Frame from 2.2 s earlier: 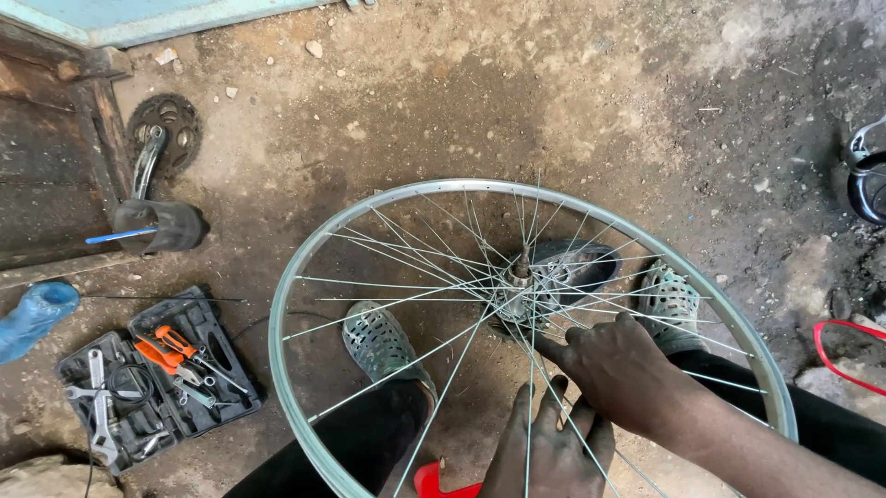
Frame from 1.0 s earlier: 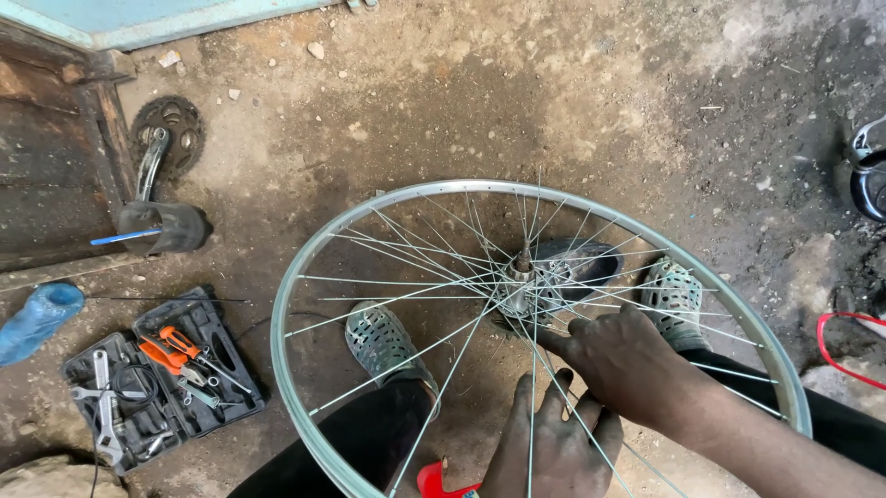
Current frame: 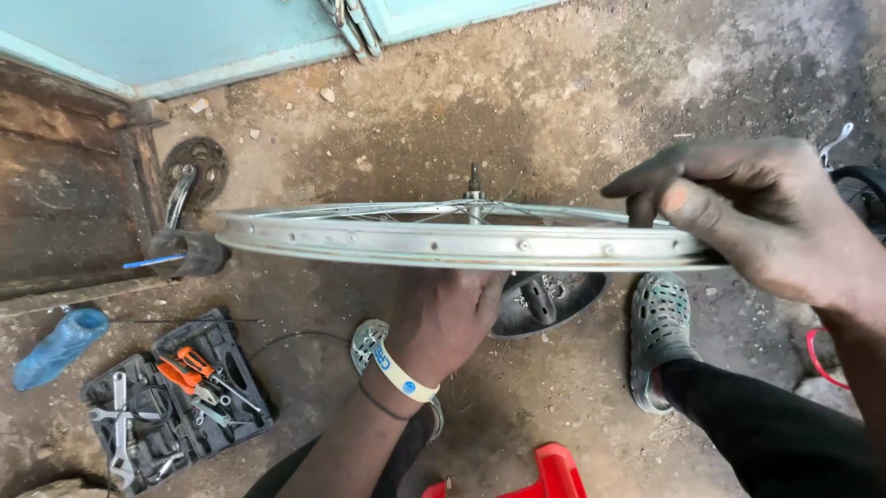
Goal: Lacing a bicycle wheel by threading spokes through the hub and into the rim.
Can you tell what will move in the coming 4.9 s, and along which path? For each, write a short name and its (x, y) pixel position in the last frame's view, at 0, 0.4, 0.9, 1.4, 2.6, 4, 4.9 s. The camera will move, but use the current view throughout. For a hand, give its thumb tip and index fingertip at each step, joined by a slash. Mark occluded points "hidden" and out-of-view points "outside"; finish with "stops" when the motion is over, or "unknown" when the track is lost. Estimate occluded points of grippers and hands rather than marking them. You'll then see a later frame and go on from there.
silver spoked bicycle wheel: (478, 238) (479, 233) (523, 304) (524, 321) stops
left hand: (499, 270)/(486, 278) (498, 269)/(479, 299) (624, 425)/(619, 410) (617, 450)/(627, 444) (636, 455)/(630, 445) (634, 456)/(627, 446) (627, 445)/(631, 442)
right hand: (655, 199)/(630, 217) (628, 209)/(610, 212) (563, 309)/(550, 301) (574, 347)/(543, 335) (598, 371)/(562, 352) (602, 386)/(540, 345) (583, 374)/(545, 340)

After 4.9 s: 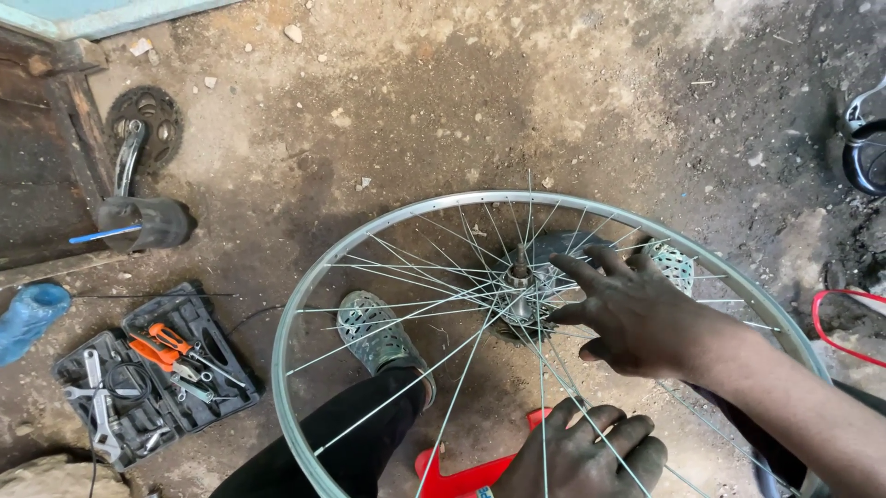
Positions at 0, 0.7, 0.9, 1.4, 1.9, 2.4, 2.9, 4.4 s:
right hand: (585, 358)/(544, 321) (587, 345)/(556, 310) (593, 322)/(562, 308) (637, 297)/(595, 298) (628, 314)/(614, 327) (626, 312)/(599, 319) (620, 307)/(560, 298) (603, 329)/(543, 325)

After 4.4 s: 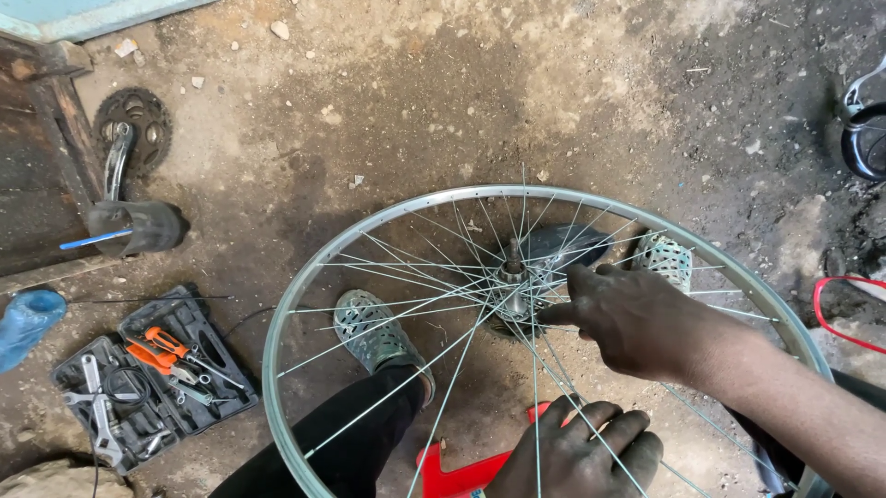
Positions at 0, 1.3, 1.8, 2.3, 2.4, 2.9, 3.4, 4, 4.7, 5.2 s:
silver spoked bicycle wheel: (519, 304) (519, 305) (519, 305) (519, 299) (519, 293) (513, 267) (506, 173) (512, 177) (536, 136) (517, 155)
left hand: (635, 443)/(642, 435) (639, 449)/(646, 435) (642, 452)/(647, 431) (643, 454)/(646, 423) (651, 457)/(648, 414) (604, 320)/(608, 291) (573, 184)/(604, 177) (568, 197)/(612, 165) (481, 154)/(522, 150) (428, 198)/(464, 184)
right hand: (597, 325)/(537, 322) (621, 298)/(553, 297) (621, 294)/(564, 290) (626, 312)/(609, 312) (631, 297)/(619, 299) outside (805, 161)/(797, 221) (690, 135)/(668, 155) (709, 92)/(661, 139) (687, 107)/(663, 182)

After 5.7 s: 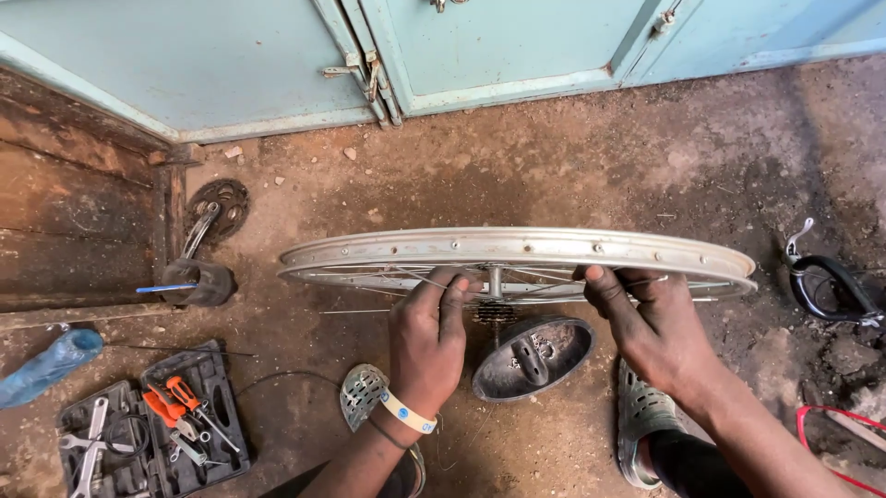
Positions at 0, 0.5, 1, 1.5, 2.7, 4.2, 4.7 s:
silver spoked bicycle wheel: (501, 268) (501, 285) (500, 296) (510, 287) (508, 308) (476, 277) (474, 274)
left hand: (460, 283)/(473, 283) (484, 302)/(493, 297) (391, 297)/(401, 291) (418, 304)/(430, 300) (496, 317)/(493, 311) (495, 307)/(513, 307) (497, 298)/(502, 291)
right hand: (591, 272)/(583, 287) (577, 309)/(577, 327) (579, 323)/(568, 319) (607, 289)/(589, 325) (584, 285)/(577, 308) (531, 323)/(544, 295) (529, 306)/(533, 295)

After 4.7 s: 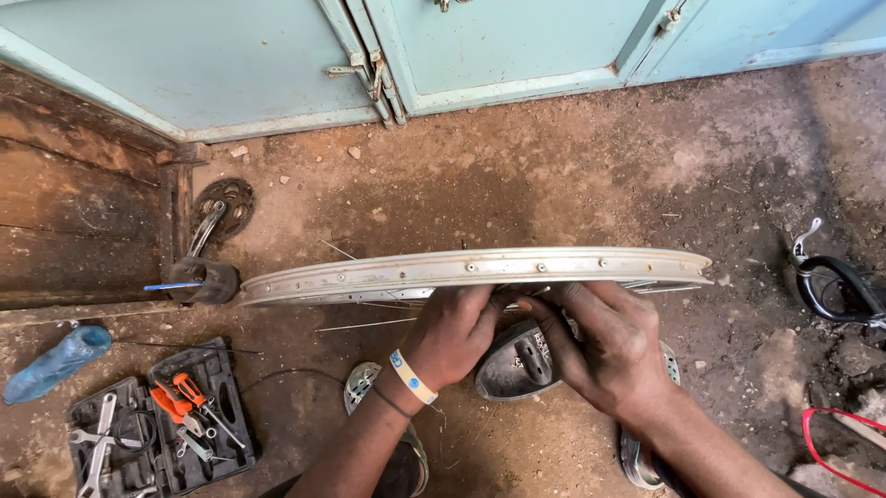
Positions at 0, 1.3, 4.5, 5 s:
silver spoked bicycle wheel: (475, 274) (486, 250) (487, 373) (482, 333)
left hand: (498, 298)/(503, 291) (486, 267)/(518, 263) unknown
right hand: (529, 307)/(533, 295) (510, 253)/(513, 244) (553, 378)/(550, 360) (547, 365)/(545, 363)

